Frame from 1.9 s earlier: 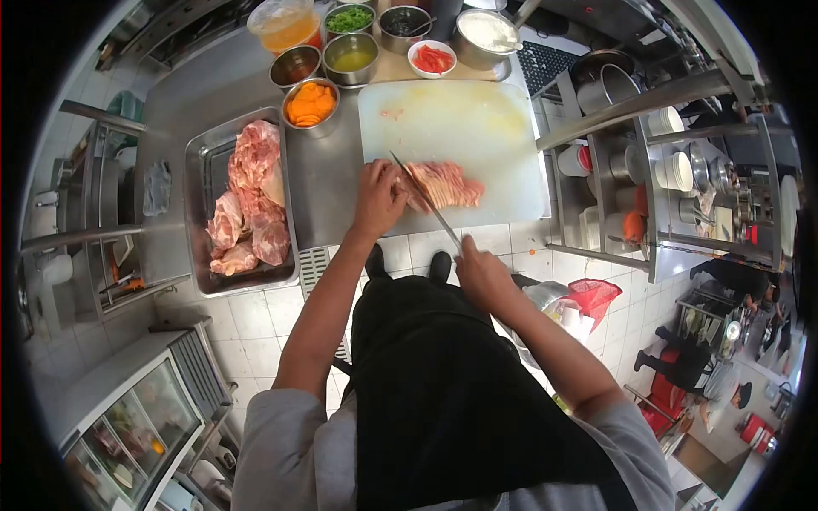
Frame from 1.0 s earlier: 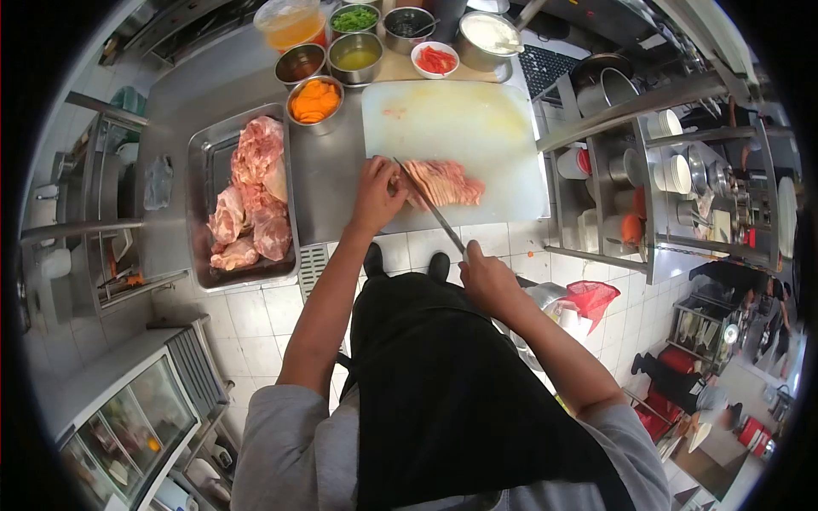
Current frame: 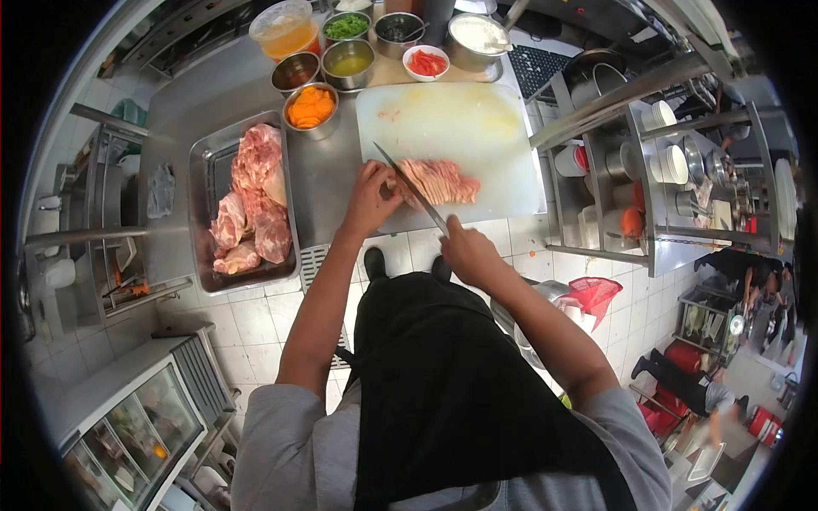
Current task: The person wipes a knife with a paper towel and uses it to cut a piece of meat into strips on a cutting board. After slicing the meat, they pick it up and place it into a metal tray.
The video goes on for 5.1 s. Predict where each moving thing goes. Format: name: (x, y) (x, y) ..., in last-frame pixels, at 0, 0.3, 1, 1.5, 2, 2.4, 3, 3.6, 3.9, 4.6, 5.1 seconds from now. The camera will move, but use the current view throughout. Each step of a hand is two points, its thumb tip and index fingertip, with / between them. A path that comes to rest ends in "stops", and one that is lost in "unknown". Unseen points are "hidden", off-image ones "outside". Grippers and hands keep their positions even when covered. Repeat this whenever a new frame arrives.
large chef's knife: (422, 201) (433, 215) (407, 188) (434, 221) (418, 202) (404, 181) (516, 201) (494, 192) (494, 195) (495, 199) (488, 196)
left hand: (398, 189)/(394, 172) (399, 191)/(395, 177) (397, 190)/(395, 178) (397, 190)/(395, 178) (397, 191)/(395, 180) (400, 191)/(397, 181) (464, 180)/(466, 146) (462, 181)/(462, 165) (472, 183)/(467, 164) (466, 182)/(459, 161) (460, 189)/(456, 166)
right hand: (441, 237)/(453, 227) (454, 256)/(465, 244) (429, 225)/(440, 215) (457, 263)/(469, 250) (441, 242)/(452, 234) (424, 219)/(435, 209) (522, 244)/(526, 245) (510, 229)/(521, 223) stops

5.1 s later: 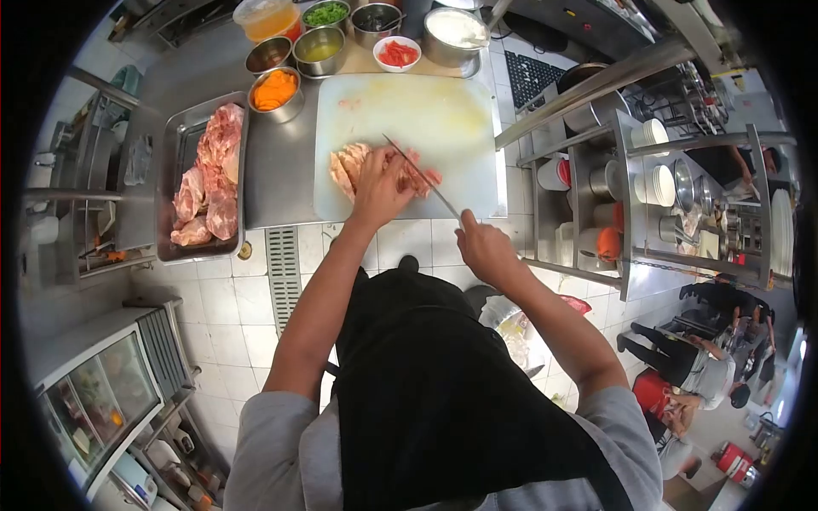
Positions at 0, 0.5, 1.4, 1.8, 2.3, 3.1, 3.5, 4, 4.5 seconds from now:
large chef's knife: (437, 192) (410, 153) (418, 166) (423, 189) (418, 177) (424, 203) (406, 172) (411, 202) (403, 165)
piece of raw meat (cut into strips): (378, 171) (372, 169) (378, 167) (385, 168) (385, 165) (388, 165) (386, 161) (401, 164) (401, 161)
left hand: (408, 182)/(405, 158) (405, 177)/(403, 155) (402, 177)/(400, 155) (398, 178)/(396, 155) (397, 176)/(397, 153) (395, 178)/(396, 161) (392, 173)/(394, 158) (382, 173)/(387, 157) (384, 170)/(391, 153)
right hand: (459, 231)/(469, 222) (427, 186)/(433, 171) (439, 201)/(448, 191) (443, 231)/(453, 224) (439, 212)/(449, 203) (442, 250)/(454, 243) (421, 212)/(434, 202) (417, 251)/(430, 247) (412, 209)/(426, 203)

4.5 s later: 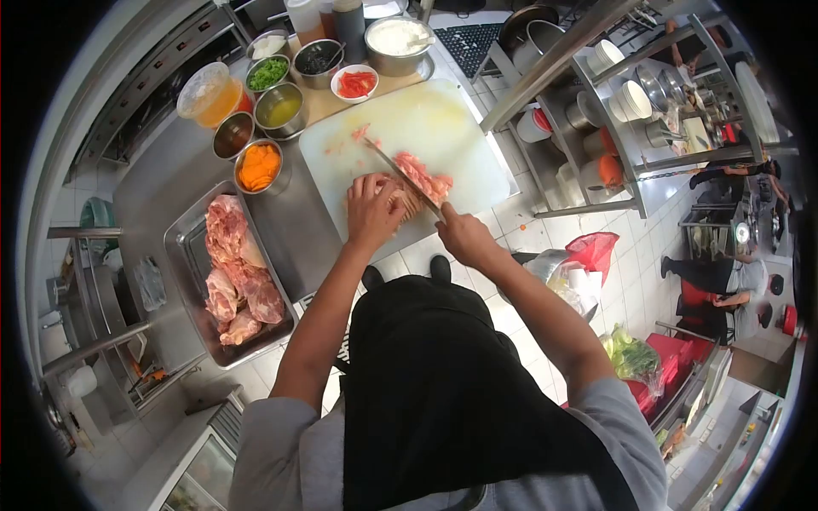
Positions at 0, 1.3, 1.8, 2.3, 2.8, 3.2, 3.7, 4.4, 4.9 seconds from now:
large chef's knife: (413, 187) (431, 225) (411, 195) (417, 214) (408, 208) (390, 187) (401, 208) (384, 194) (394, 204)
left hand: (398, 199)/(397, 180) (396, 200)/(393, 186) (388, 202)/(385, 185) (388, 198)/(383, 181) (388, 201)/(380, 183) (388, 202)/(381, 183) (382, 201)/(377, 184) stops
right hand: (439, 223)/(448, 212) (461, 269)/(469, 261) (439, 237)/(449, 228) (439, 249)/(449, 241) (439, 250)/(446, 241) (416, 220)/(424, 208) (429, 251)/(438, 240) (412, 235)/(421, 224) (420, 244)/(427, 234)

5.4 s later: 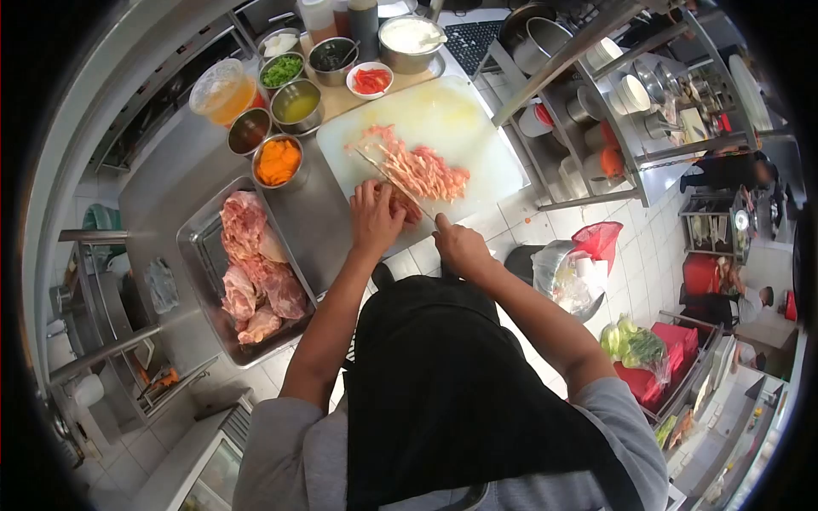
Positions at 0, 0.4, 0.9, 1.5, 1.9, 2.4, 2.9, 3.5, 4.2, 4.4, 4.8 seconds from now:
large chef's knife: (406, 194) (409, 195) (398, 190) (397, 182) (416, 215) (400, 190) (418, 222) (385, 191) (392, 187) (394, 201) (400, 209)
right hand: (435, 234)/(443, 224) (433, 237)/(443, 225) (426, 230)/(436, 222) (423, 218)/(433, 207) (440, 250)/(451, 236) (426, 228)/(436, 209) (451, 264)/(462, 254) (410, 226)/(423, 212) (415, 227)/(426, 211) (418, 239)/(429, 226) (422, 246)/(433, 232)

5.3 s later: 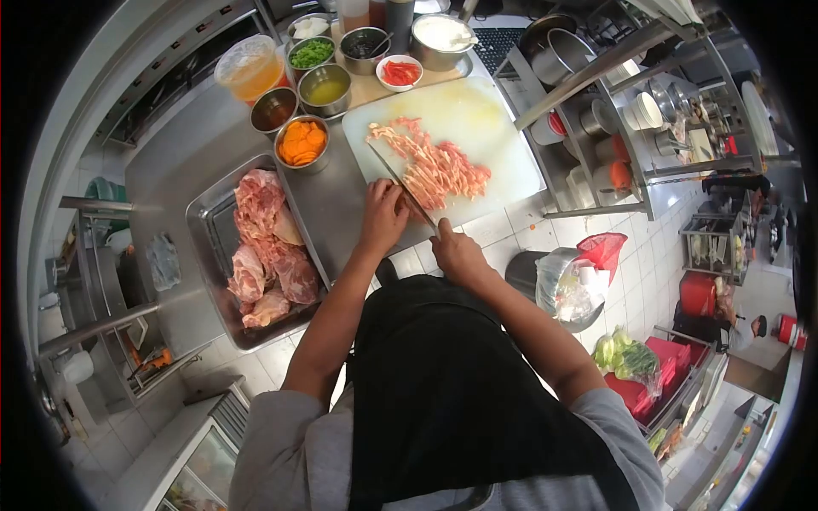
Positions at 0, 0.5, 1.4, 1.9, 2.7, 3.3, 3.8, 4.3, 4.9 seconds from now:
large chef's knife: (412, 198) (404, 190) (421, 212) (424, 170) (399, 181) (494, 155) (494, 152) (449, 177) (383, 187)
piece of raw meat (cut into strips): (437, 167) (436, 168) (436, 166) (438, 165) (435, 162) (434, 156) (442, 167) (425, 151) (351, 160)
left hand: (404, 202)/(403, 186) (403, 201)/(402, 188) (399, 197)/(397, 189) (399, 200)/(398, 195) (400, 200)/(396, 199) (393, 128)/(369, 112) (400, 153)/(392, 137) (453, 155)/(423, 135) (359, 157)/(343, 141)
right hand: (433, 238)/(445, 228) (424, 226)/(436, 215) (442, 254)/(453, 241) (444, 212)/(455, 200) (427, 211)/(436, 196) (508, 190)/(517, 181) (520, 178)/(521, 167) (460, 214)/(465, 194) (403, 225)/(400, 190)

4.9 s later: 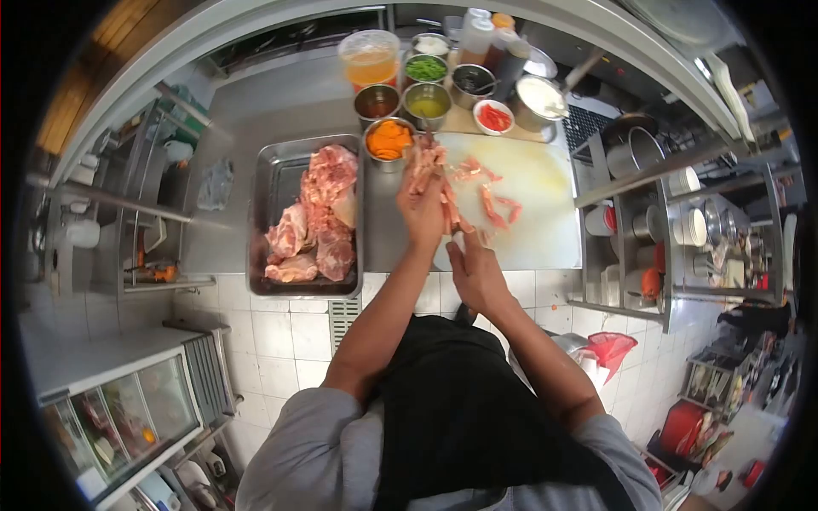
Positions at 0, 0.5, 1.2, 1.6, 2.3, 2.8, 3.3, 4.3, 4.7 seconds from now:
large chef's knife: (449, 204) (324, 196) (502, 202) (541, 217) (510, 239) (480, 241) (336, 191) (526, 282) (491, 274)
piece of raw meat (cut into strips): (429, 172) (301, 193) stops
left hand: (438, 172)/(431, 153) (263, 173)/(270, 172) (412, 186)/(417, 171) (449, 181)/(449, 177) (490, 211)/(490, 198) (486, 206)/(482, 181) (296, 160)/(288, 147) (479, 226)/(484, 223) (487, 235)/(483, 211)
right hand: (452, 243)/(461, 213) (339, 211)/(341, 194) (518, 250)/(525, 240) (544, 252)/(553, 248) (505, 284)/(515, 279) (471, 272)/(470, 278) (351, 227)/(356, 229) (527, 320)/(523, 321) (492, 306)/(489, 311)

